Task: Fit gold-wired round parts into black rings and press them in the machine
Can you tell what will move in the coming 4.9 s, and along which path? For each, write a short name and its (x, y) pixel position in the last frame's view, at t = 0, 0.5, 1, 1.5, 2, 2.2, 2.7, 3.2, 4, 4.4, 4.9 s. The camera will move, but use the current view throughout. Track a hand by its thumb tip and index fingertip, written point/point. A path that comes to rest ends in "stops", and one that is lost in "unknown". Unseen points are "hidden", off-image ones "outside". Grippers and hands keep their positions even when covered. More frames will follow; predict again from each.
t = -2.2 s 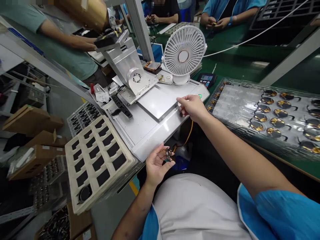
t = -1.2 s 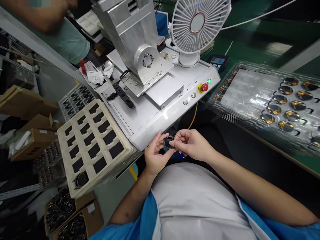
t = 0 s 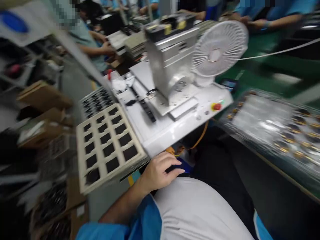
black ring: hidden (169, 25) (169, 25) (170, 2) (238, 78) (223, 116) (218, 115) (194, 159) (191, 161) (197, 167) (191, 169)
black ring: (92, 177) (91, 179) (112, 146) (141, 16) (173, 16) (173, 14) (173, 9) hidden hidden hidden hidden
gold-wired round part: (302, 112) (302, 112) (302, 112) (302, 112) (302, 112) (302, 112) (302, 112) (302, 112) (303, 110) (225, 128) (196, 153)
left hand: (181, 171)/(182, 167) (105, 175)/(95, 187) (106, 158)/(110, 155) (141, 35)/(145, 42) (182, 41)/(172, 35) (183, 53)/(174, 28) (167, 152)/(171, 129) (195, 164)/(191, 150) (194, 166)/(190, 154) (202, 178)/(198, 152) (193, 181)/(192, 151)

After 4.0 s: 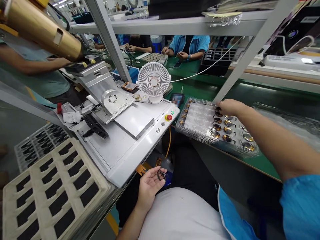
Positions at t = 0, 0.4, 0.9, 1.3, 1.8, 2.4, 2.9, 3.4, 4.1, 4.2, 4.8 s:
black ring: (162, 175) (165, 180) (160, 184) (154, 176) (150, 185) (162, 182) (161, 182) (152, 177) stops
gold-wired round part: (218, 109) (177, 135) (160, 166) (156, 157) (147, 166) (156, 157) (158, 161) (152, 176) stops
left hand: (164, 179)/(160, 168) (170, 189)/(164, 164) (163, 196)/(159, 165) (154, 184)/(154, 161) (154, 193)/(145, 165) (168, 191)/(157, 164) (164, 189)/(158, 167) (156, 188)/(147, 168) (157, 187)/(146, 170) (157, 187)/(146, 169) (158, 184)/(147, 169)
right hand: (208, 106)/(219, 104) (182, 140)/(180, 130) (162, 162)/(155, 162) (158, 146)/(160, 149) (154, 122)/(160, 119) (153, 158)/(153, 157) (155, 162)/(161, 162) (150, 179)/(157, 172) (151, 178)/(156, 169) (150, 178)/(155, 168) (145, 178)/(158, 173)

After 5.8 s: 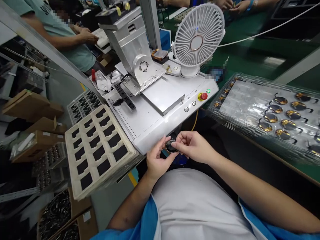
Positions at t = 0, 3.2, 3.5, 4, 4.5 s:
left hand: (176, 153)/(165, 136) (96, 113)/(94, 110) (98, 113)/(97, 111) (95, 110)/(99, 108) (104, 115)/(105, 121)

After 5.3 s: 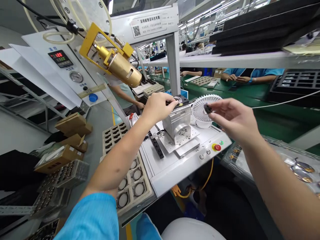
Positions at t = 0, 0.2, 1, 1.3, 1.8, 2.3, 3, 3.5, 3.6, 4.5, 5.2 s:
black ring: (208, 109) (226, 143) (221, 158) (200, 186) (196, 191) (198, 193) (191, 198) (185, 190) (186, 191) (197, 203) (186, 188)
gold-wired round part: (304, 167) (304, 167) (304, 167) (304, 167) (304, 167) (256, 170) (196, 175) (192, 173) (192, 173) (198, 174) (197, 186)
left hand: (176, 101)/(176, 105) (183, 119)/(179, 103) (180, 195)/(180, 179) (201, 191)/(199, 177) (198, 196)/(195, 182) (201, 199)/(196, 185) (190, 209)/(191, 178) (186, 197)/(187, 174) (186, 198)/(187, 174) (204, 219)/(194, 183) (189, 199)/(184, 180)
right hand: (208, 116)/(209, 106) (226, 146)/(228, 139) (216, 164)/(214, 152) (198, 203)/(197, 175) (286, 152)/(305, 159) unknown

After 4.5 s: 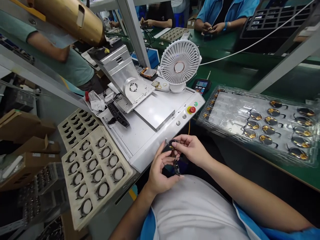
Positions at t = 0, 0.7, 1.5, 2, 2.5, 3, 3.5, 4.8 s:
black ring: (177, 168) (165, 159) (168, 162) (167, 161) (166, 159) (166, 160) (165, 156) hidden
gold-wired round part: (173, 145) (172, 157) (170, 162) (169, 161) (167, 159) (166, 161) (164, 157) hidden
left hand: (183, 178)/(172, 153) (168, 168)/(162, 152) (172, 172)/(162, 155) (171, 170)/(160, 154) (171, 166)/(161, 153) (172, 168)/(162, 151) (171, 163)/(158, 145) (148, 177)/(149, 170)
right hand: (171, 143)/(171, 144) (169, 158)/(175, 157) (168, 164)/(172, 156) (163, 164)/(171, 155) (162, 161)/(171, 158) (172, 109)/(178, 111) (163, 160)/(173, 160) unknown

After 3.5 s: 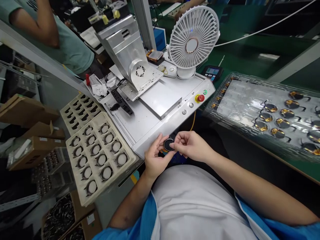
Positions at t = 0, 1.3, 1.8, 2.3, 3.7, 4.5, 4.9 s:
black ring: hidden (126, 16) (126, 16) (126, 16) (204, 106) (186, 142) (183, 145)
black ring: (89, 131) (89, 131) (90, 139) (95, 123) outside outside hidden
left hand: (174, 151)/(162, 133) (151, 163)/(153, 157) (95, 136)/(92, 132) (92, 133)/(93, 132) (138, 81)/(127, 38) (182, 150)/(180, 138) (183, 150)/(178, 136)

